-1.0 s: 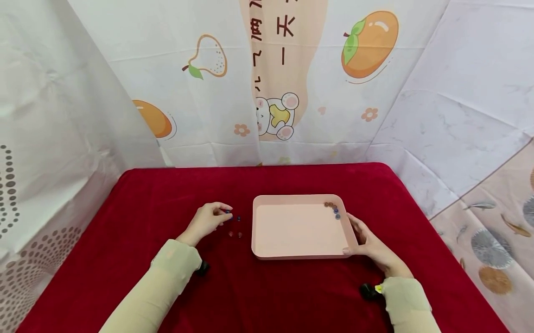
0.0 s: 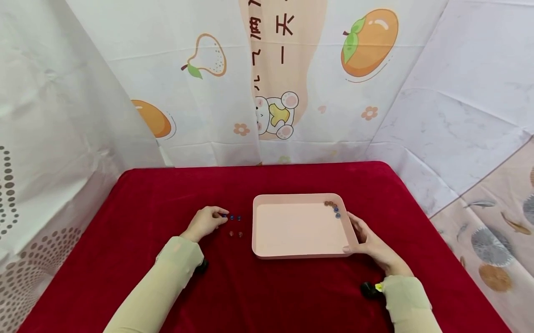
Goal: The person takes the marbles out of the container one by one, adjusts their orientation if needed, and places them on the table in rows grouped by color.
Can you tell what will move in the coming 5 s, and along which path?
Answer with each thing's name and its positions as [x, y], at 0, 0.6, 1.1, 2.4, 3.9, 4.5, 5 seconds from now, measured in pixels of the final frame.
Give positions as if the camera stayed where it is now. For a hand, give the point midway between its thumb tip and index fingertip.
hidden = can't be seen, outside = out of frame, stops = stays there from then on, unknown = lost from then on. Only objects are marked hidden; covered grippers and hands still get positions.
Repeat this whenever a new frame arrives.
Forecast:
left hand: [224, 218] [222, 219] [222, 217] [298, 237] [346, 229] [347, 219] [339, 215]

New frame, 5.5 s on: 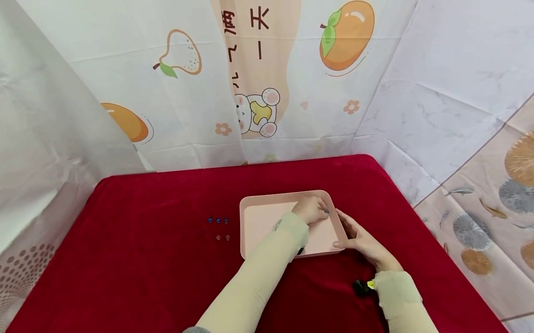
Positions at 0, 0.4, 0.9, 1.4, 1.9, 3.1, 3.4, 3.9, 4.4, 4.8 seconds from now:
blue glass marble: [326, 211] [326, 210] [323, 204] [322, 203] [310, 200] [280, 206] [275, 212] [257, 215] [231, 215] [212, 212]
left hand: [327, 215] [327, 216] [318, 213] [322, 208] [308, 203] [281, 210] [276, 216] [257, 219] [229, 218] [210, 215]

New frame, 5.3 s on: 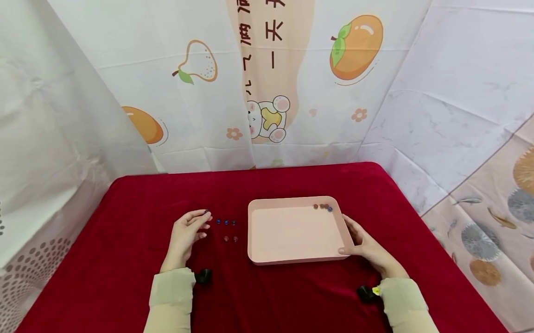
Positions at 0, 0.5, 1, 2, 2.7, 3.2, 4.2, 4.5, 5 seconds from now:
left hand: [204, 213] [201, 218] [205, 221] [206, 221] [206, 221] [198, 213] [264, 193] [281, 194] [299, 199]

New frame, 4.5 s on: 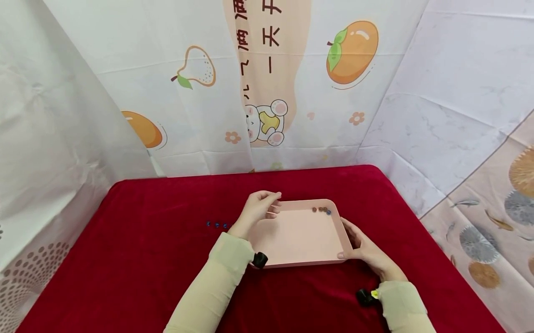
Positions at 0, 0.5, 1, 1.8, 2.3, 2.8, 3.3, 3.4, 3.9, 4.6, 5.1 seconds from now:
left hand: [279, 196] [297, 202] [306, 208] [314, 210] [316, 213] [317, 219] [314, 221] [313, 221] [320, 216] [319, 219] [310, 222]

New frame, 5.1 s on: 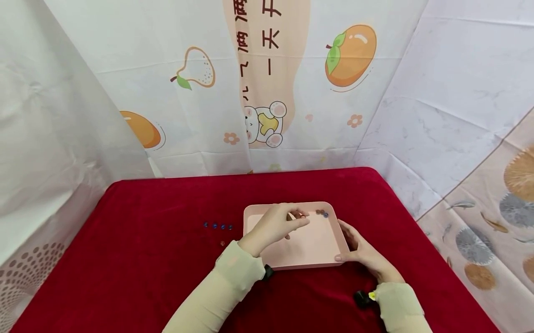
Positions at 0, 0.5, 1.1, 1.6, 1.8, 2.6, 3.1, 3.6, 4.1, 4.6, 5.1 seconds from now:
reddish-brown glass marble: [305, 216] [276, 222] [248, 230] [224, 226] [216, 229] [214, 240] stops
left hand: [308, 223] [279, 228] [247, 234] [222, 228] [214, 231] [213, 243] [212, 244] [212, 245] [211, 244] [208, 237] [212, 217]

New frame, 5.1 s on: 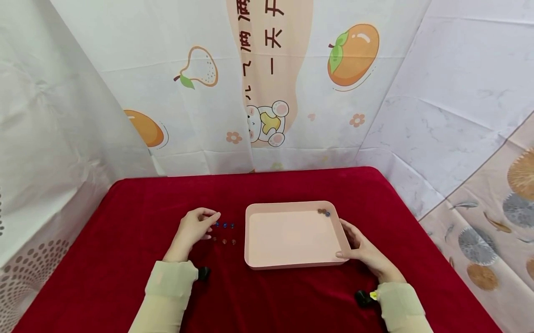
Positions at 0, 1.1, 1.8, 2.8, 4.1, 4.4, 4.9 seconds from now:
left hand: [214, 216] [242, 193] [263, 190] [298, 200] [323, 213] stops

